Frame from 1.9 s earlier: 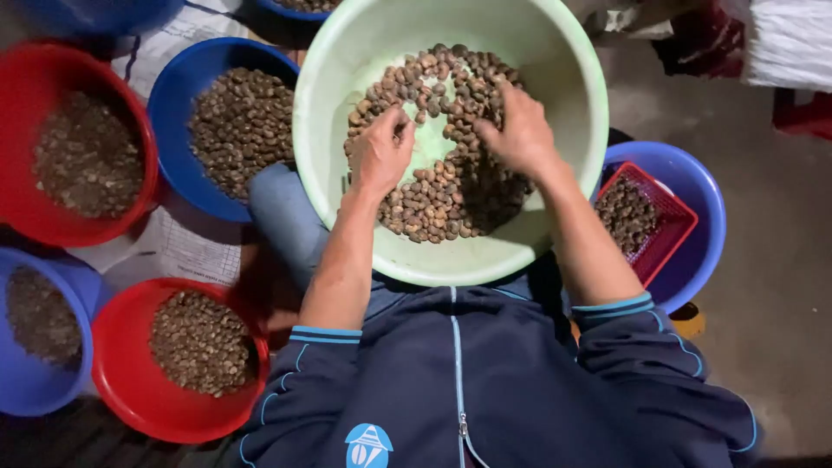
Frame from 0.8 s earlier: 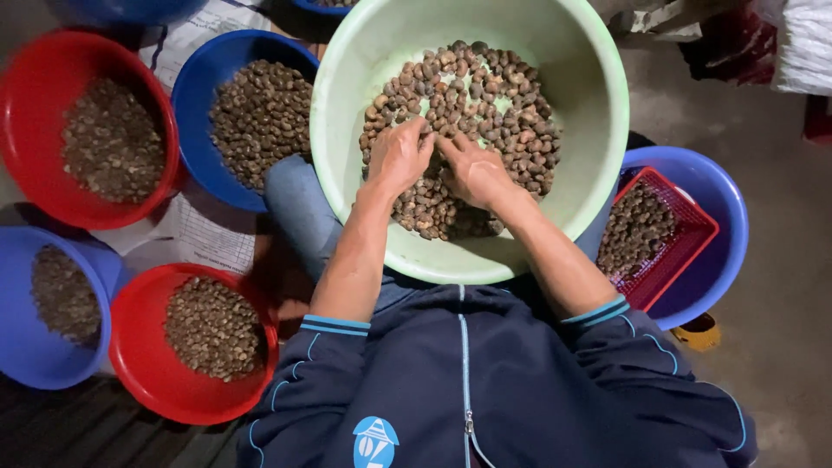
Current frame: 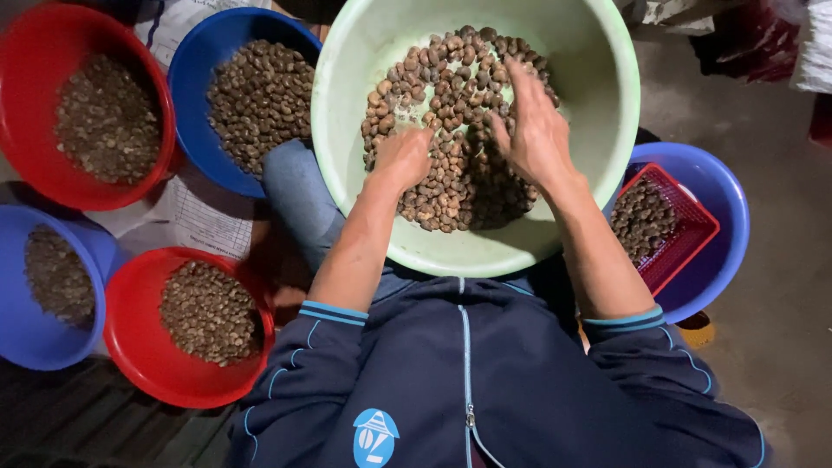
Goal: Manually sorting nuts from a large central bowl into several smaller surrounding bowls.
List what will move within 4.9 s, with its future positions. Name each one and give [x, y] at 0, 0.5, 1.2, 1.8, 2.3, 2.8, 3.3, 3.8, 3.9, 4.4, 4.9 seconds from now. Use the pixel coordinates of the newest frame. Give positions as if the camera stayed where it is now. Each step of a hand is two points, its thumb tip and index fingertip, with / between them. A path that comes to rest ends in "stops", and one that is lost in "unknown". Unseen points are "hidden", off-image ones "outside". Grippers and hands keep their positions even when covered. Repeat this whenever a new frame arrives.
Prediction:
left hand: [427, 158]/[427, 143] [427, 140]/[428, 134] [436, 127]/[438, 116] [447, 116]/[440, 109] [417, 88]/[418, 84] [429, 114]/[412, 104] [419, 99]/[422, 100] [424, 109]/[433, 115] [422, 126]/[425, 124] [418, 143]/[418, 127] [427, 148]/[417, 139]
right hand: [497, 110]/[509, 59] [449, 137]/[461, 131] [481, 84]/[479, 96] [451, 141]/[454, 137] [459, 127]/[460, 127] [470, 107]/[472, 122] [463, 152]/[475, 125] [462, 148]/[476, 142] [463, 145]/[476, 143] [454, 132]/[468, 124] [460, 101]/[468, 102]

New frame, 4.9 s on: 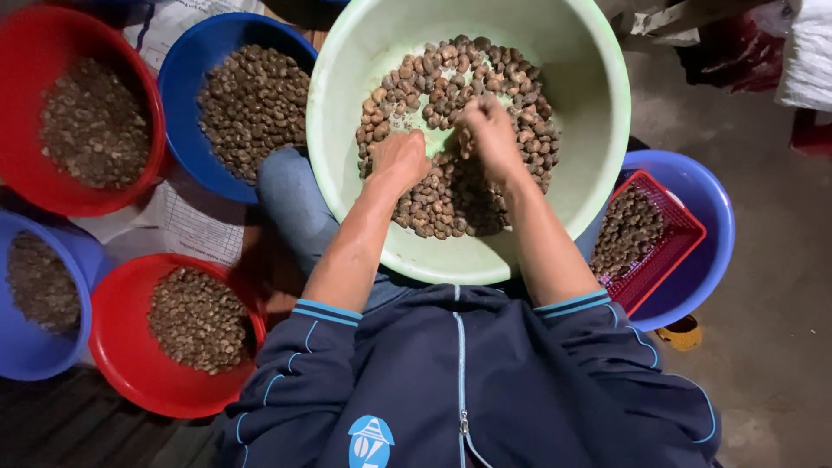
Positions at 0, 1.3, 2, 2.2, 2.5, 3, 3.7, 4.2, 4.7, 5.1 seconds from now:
handful of brown nuts: hidden [479, 131] [481, 137] [482, 139] [494, 110] [497, 117] [500, 125] [493, 135] [487, 144] [521, 141]
left hand: [425, 159]/[414, 150] [430, 117]/[428, 109] [431, 119]/[427, 112] [433, 132]/[430, 119] [430, 129]/[428, 118] [427, 131]/[424, 123] [426, 124]/[422, 127] [429, 91]/[437, 112] [446, 120]/[450, 106] [448, 134]/[437, 127]
right hand: [458, 113]/[466, 114] [476, 94]/[468, 106] [452, 133]/[462, 137] [483, 105]/[474, 111] [502, 47]/[499, 71] [441, 141]/[454, 130] [498, 91]/[487, 96] [463, 122]/[473, 110] [484, 106]/[482, 122] [524, 95]/[515, 114]

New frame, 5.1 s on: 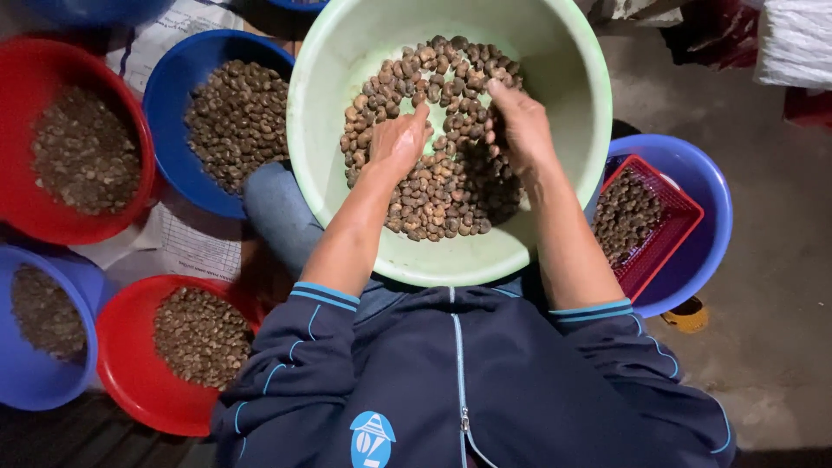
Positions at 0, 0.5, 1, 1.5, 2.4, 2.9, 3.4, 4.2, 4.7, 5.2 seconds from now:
handful of brown nuts: [498, 129] [495, 130] [491, 130] [488, 131] [477, 143] [459, 155] [639, 144] [638, 249] hidden hidden
left hand: [429, 129]/[418, 124] [420, 94]/[418, 104] [430, 113]/[426, 125] [440, 151]/[430, 144] [436, 157]/[424, 151] [487, 148]/[480, 137] [486, 180]/[489, 152] [440, 138]/[438, 100] [388, 137]/[392, 121] [402, 153]/[404, 144]
right hand: [496, 83]/[489, 102] [450, 122]/[466, 115] [450, 125]/[462, 123] [500, 94]/[480, 92] [500, 107]/[479, 117] [475, 104]/[448, 127] [686, 109]/[654, 115] [662, 237]/[656, 229] [539, 124]/[537, 106] [451, 148]/[443, 133]

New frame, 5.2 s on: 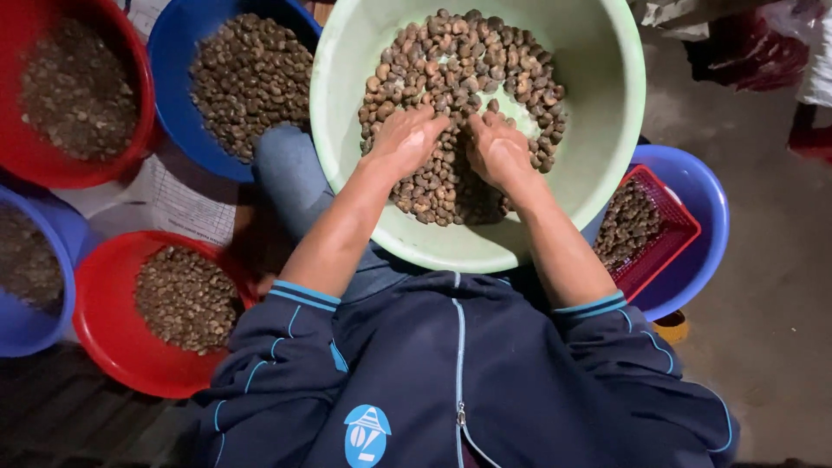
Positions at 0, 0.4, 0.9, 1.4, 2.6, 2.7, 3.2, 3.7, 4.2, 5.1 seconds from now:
left hand: [433, 140]/[436, 132] [436, 126]/[438, 117] [452, 115]/[450, 112] [431, 138]/[444, 120] [441, 107]/[439, 102] [441, 120]/[437, 104] [433, 120]/[427, 107] [453, 102]/[451, 102] [452, 82]/[450, 98] [453, 83]/[457, 91]
right hand: [482, 141]/[476, 125] [487, 113]/[491, 109] [505, 99]/[509, 109] [449, 139]/[459, 127] [481, 103]/[488, 106] [469, 115]/[482, 92] [482, 93]/[488, 100] [478, 110]/[489, 91] [499, 79]/[497, 91] [469, 111]/[476, 135]

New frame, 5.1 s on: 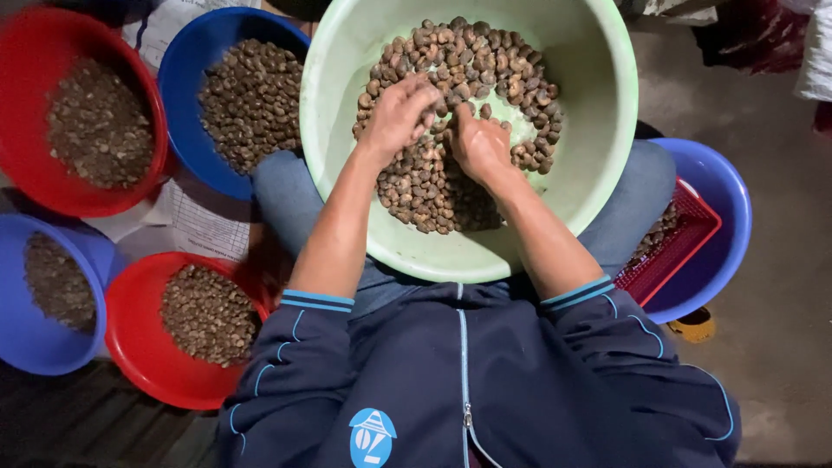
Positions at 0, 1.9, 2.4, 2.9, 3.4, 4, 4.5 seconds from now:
handful of brown nuts: hidden hidden [473, 134] [459, 144] [460, 143] [709, 213] [725, 207]
left hand: [436, 92]/[441, 100] [406, 66]/[419, 87] [422, 122]/[412, 116] [454, 111]/[445, 105] [441, 107]/[433, 76] [444, 98]/[451, 88] [459, 143]/[460, 130]
right hand: [458, 118]/[466, 141] [447, 124]/[461, 159] [463, 99]/[460, 104] [462, 112]/[448, 119] [470, 100]/[451, 115] [742, 202]/[732, 198] [711, 198]/[719, 191]

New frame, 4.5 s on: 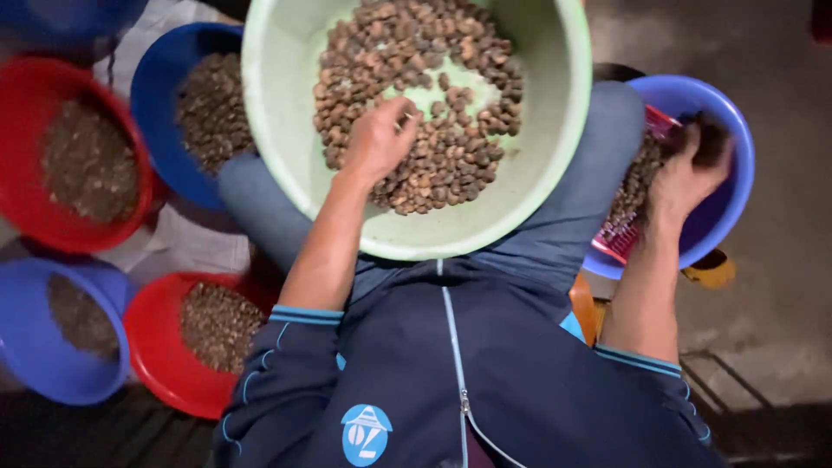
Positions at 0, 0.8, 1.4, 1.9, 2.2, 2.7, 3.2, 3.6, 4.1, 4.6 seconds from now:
left hand: [412, 124]/[411, 111] [377, 101]/[376, 105] [395, 125]/[391, 121] [391, 121]/[393, 110] [383, 112]/[378, 96] [395, 119]/[389, 114] [360, 92]/[369, 81] [361, 90]/[361, 95] [375, 106]/[368, 97] [375, 98]/[372, 98]
right hand: [686, 133]/[694, 125] [439, 130]/[435, 107] [425, 104]/[435, 97] [414, 95]/[426, 93] [418, 106]/[427, 91] [421, 123]/[434, 105] [407, 98]/[421, 101] [410, 74]/[408, 75] [405, 126]/[421, 118] [422, 64]/[412, 81]

